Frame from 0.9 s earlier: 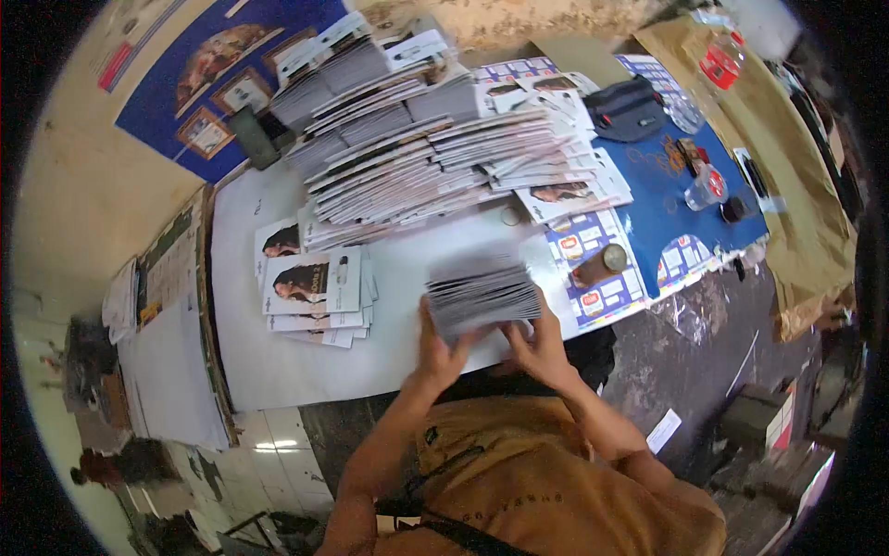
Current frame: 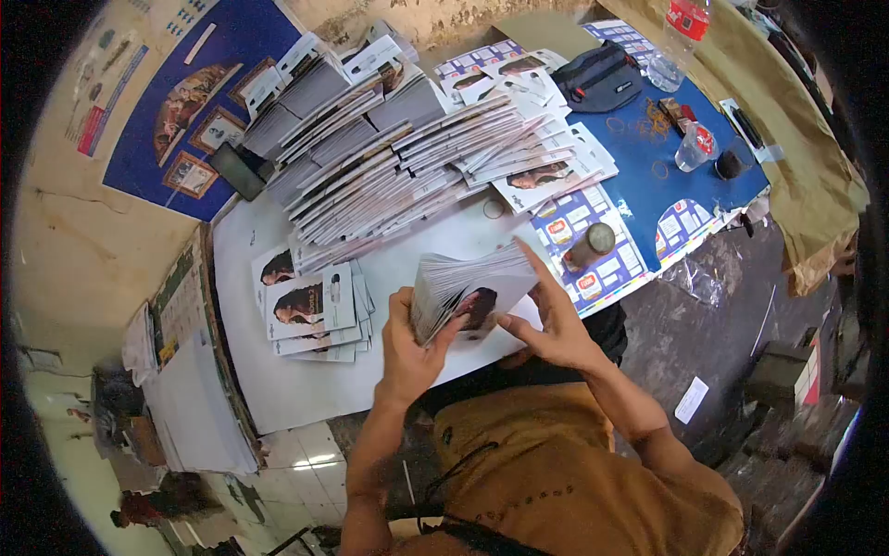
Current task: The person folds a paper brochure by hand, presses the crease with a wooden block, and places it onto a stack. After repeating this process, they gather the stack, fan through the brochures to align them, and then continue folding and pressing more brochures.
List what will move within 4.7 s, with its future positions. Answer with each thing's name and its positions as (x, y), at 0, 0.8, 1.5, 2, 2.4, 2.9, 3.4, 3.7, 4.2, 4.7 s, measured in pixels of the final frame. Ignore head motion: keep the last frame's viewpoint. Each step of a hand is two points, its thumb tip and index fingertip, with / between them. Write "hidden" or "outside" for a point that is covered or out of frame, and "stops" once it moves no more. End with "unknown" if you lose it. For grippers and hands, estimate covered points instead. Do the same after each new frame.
stack of folded brochures: (469, 292) (456, 290) (496, 303) (491, 289) stops
left hand: (457, 317)/(429, 298) (451, 320)/(429, 300) (502, 250)/(467, 217) (504, 252)/(469, 220) (505, 250)/(471, 219) (516, 274)/(471, 230) (510, 291)/(475, 253) (516, 295)/(485, 252) (506, 295)/(481, 254) (479, 313)/(441, 298)
right hand: (503, 323)/(514, 250) (494, 303)/(494, 267) (515, 291)/(519, 288) (517, 294)/(521, 289) (519, 292)/(520, 288) (519, 291)/(518, 286) (518, 290)/(522, 279) (464, 279)/(474, 222) (481, 313)/(488, 252) (492, 316)/(492, 256)

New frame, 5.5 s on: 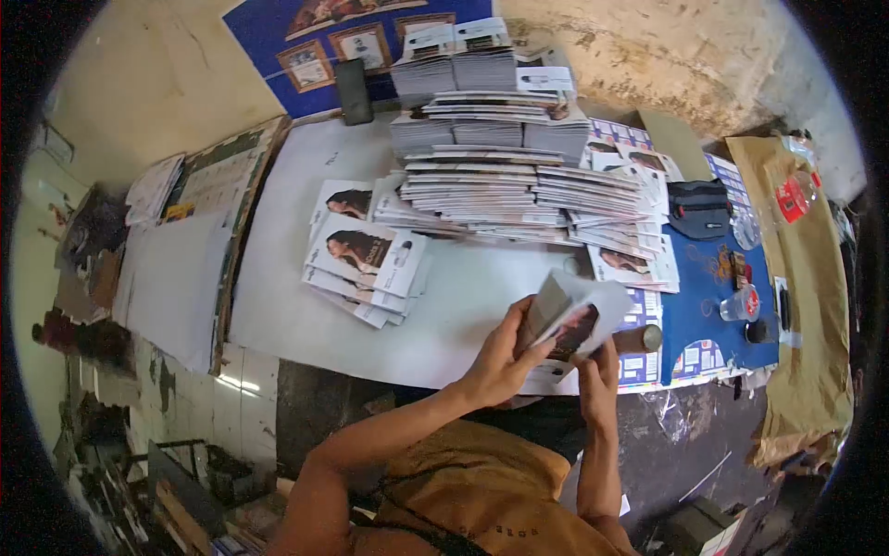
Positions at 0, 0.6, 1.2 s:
stack of folded brochures: (572, 322) (544, 324) (537, 341)
left hand: (549, 344)/(536, 296) (526, 372)/(492, 295) (534, 366)/(501, 289)
right hand: (578, 357)/(596, 317) (550, 375)/(550, 349) (549, 361)/(552, 329)

